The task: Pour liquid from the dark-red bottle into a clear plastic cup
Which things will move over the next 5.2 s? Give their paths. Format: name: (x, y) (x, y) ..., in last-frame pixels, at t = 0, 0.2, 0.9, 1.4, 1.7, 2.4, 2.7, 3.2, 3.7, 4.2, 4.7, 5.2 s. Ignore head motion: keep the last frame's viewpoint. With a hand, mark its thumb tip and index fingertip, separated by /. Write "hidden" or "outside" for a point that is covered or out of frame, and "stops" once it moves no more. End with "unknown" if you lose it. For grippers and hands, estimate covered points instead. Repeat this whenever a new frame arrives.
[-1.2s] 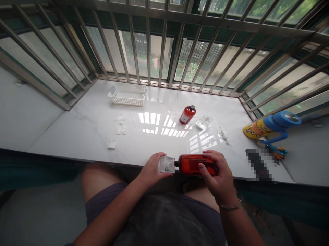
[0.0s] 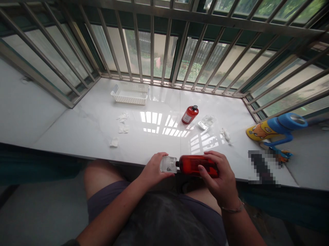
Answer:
dark-red bottle: (197, 165) (196, 165) (194, 165) (195, 163) (194, 164) (184, 177) (176, 182) (168, 174) (169, 173) (170, 173) (171, 178) (172, 175)
clear square plastic container: (169, 165) (168, 165) (168, 165) (168, 165) (165, 160) (163, 153) stops
black bottle cap: hidden hidden hidden (223, 159) (223, 159) (223, 159) (223, 159) (222, 158) (210, 158) (185, 172) stops
left hand: (172, 175)/(168, 156) (172, 175)/(168, 156) (173, 176)/(168, 157) (172, 175)/(167, 156) (168, 169)/(163, 152) (168, 172)/(160, 144) (186, 206)/(183, 163) (178, 186)/(174, 161) (175, 182)/(172, 160) (173, 181)/(177, 162) stops
right hand: (201, 165)/(204, 156) (200, 166)/(203, 156) (198, 166)/(201, 156) (202, 160)/(203, 154) (209, 158)/(204, 156) (190, 163)/(182, 165) (184, 162)/(172, 167) (215, 155)/(219, 152) (209, 159)/(208, 155) (189, 179)/(189, 165) (184, 186)/(185, 169) (188, 186)/(184, 164)

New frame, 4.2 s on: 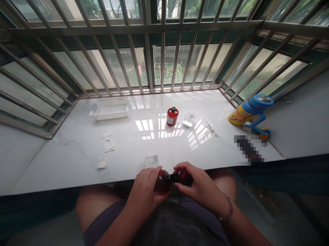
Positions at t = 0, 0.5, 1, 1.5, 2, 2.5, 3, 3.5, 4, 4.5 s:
dark-red bottle: (161, 182) (164, 186) (164, 184) (164, 186) (165, 187) (167, 187) (175, 153) (174, 129) stops
black bottle cap: (173, 178) (173, 182) (174, 179) (172, 182) (171, 181) (171, 180) (187, 150) (178, 123) (173, 122) (173, 122)
left hand: (164, 190)/(164, 170) (165, 195)/(166, 172) (164, 192)/(165, 172) (165, 195)/(166, 173) (164, 196)/(168, 175) (163, 192)/(167, 173) (160, 186)/(149, 164) (144, 188)/(145, 183) (144, 186)/(142, 193) (147, 183)/(146, 184)
right hand: (177, 185)/(174, 171) (173, 194)/(172, 175) (178, 192)/(170, 171) (175, 191)/(169, 172) (173, 192)/(166, 174) (172, 185)/(171, 175) (180, 148)/(184, 141) (175, 123)/(178, 118) (202, 125)/(204, 121) (213, 130)/(215, 127)

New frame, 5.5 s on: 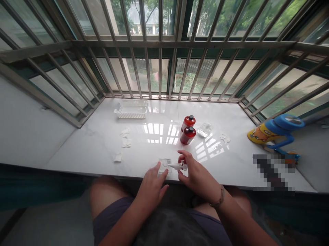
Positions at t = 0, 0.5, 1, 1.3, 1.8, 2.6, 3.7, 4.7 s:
clear square plastic container: (165, 167) (163, 168) (165, 168) (165, 167) (165, 167) (165, 167) (189, 155) (219, 145)
white pump top with tube: (178, 166) (168, 165) (171, 166) (171, 165) (170, 165) (169, 164) (193, 151) (225, 138)
left hand: (165, 184)/(168, 171) (164, 185)/(168, 171) (165, 186)/(168, 171) (164, 185)/(168, 171) (164, 185)/(168, 171) (163, 192)/(168, 171) (149, 189)/(151, 189) unknown
right hand: (182, 171)/(178, 153) (168, 169)/(166, 152) (174, 174)/(175, 154) (174, 174)/(175, 156) (173, 174)/(174, 154) (167, 167)/(166, 158) (191, 153)/(198, 152) (218, 136)/(225, 130)

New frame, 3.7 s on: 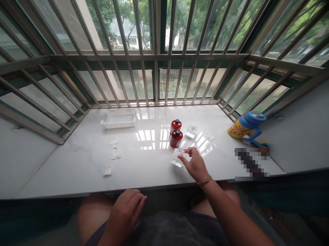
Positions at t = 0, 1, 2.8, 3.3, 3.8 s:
clear square plastic container: (178, 158) (203, 145) (198, 145) stops
clear square plastic container: (192, 131) (192, 131) hidden (191, 133) (190, 118)
white pump top with tube: (181, 154) (208, 138) hidden hidden (201, 138)
white pump top with tube: (194, 128) (194, 128) hidden (194, 127) (195, 113)
right hand: (180, 156)/(186, 154) (202, 136)/(207, 131) (183, 123)/(182, 122) (192, 126)/(193, 126) (193, 113)/(193, 110)

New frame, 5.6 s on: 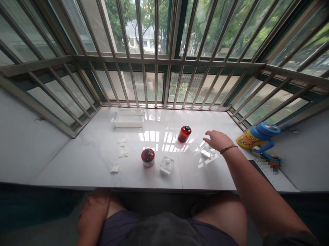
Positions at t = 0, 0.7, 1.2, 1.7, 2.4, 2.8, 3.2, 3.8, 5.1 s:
clear square plastic container: (207, 151) (202, 142) (200, 138) stops
clear square plastic container: (167, 165) (167, 165) (167, 165) (166, 167) (171, 174) stops
white pump top with tube: (168, 162) (168, 162) (168, 162) (168, 165) (174, 170) (174, 172) stops
left hand: (108, 191)/(88, 196) (108, 191)/(85, 196) (108, 192)/(86, 197) (134, 201)/(130, 200) (169, 202)/(175, 179) (169, 202)/(176, 179) (170, 206)/(177, 176) (171, 203)/(176, 177) (171, 203)/(177, 175)
right hand: (204, 138)/(205, 135) (206, 136)/(205, 134) (186, 148)/(184, 145) (168, 168)/(168, 163) (170, 172)/(173, 167) (172, 173)/(175, 166) (178, 176)/(181, 164) (175, 177)/(179, 164) (172, 175)/(180, 160)

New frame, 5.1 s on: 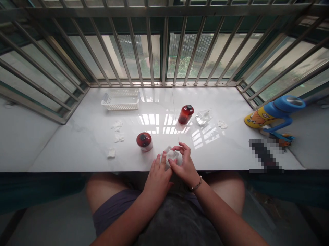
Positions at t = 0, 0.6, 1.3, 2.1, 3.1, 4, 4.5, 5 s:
white pump top with tube: (175, 156) (175, 155) (178, 152) (177, 154) (185, 153) (231, 126) stops
left hand: (170, 183)/(176, 159) (170, 183)/(175, 160) (170, 183)/(176, 159) (170, 183)/(176, 159) (170, 182)/(176, 160) (169, 180)/(175, 159) (170, 181)/(176, 159) (163, 167)/(162, 152)
right hand: (171, 159)/(179, 144) (169, 156)/(177, 142) (177, 157)/(186, 142) (176, 157)/(184, 143) (186, 155)/(195, 142) (227, 127)/(235, 122) (231, 127)/(235, 121) (190, 158)/(191, 151)

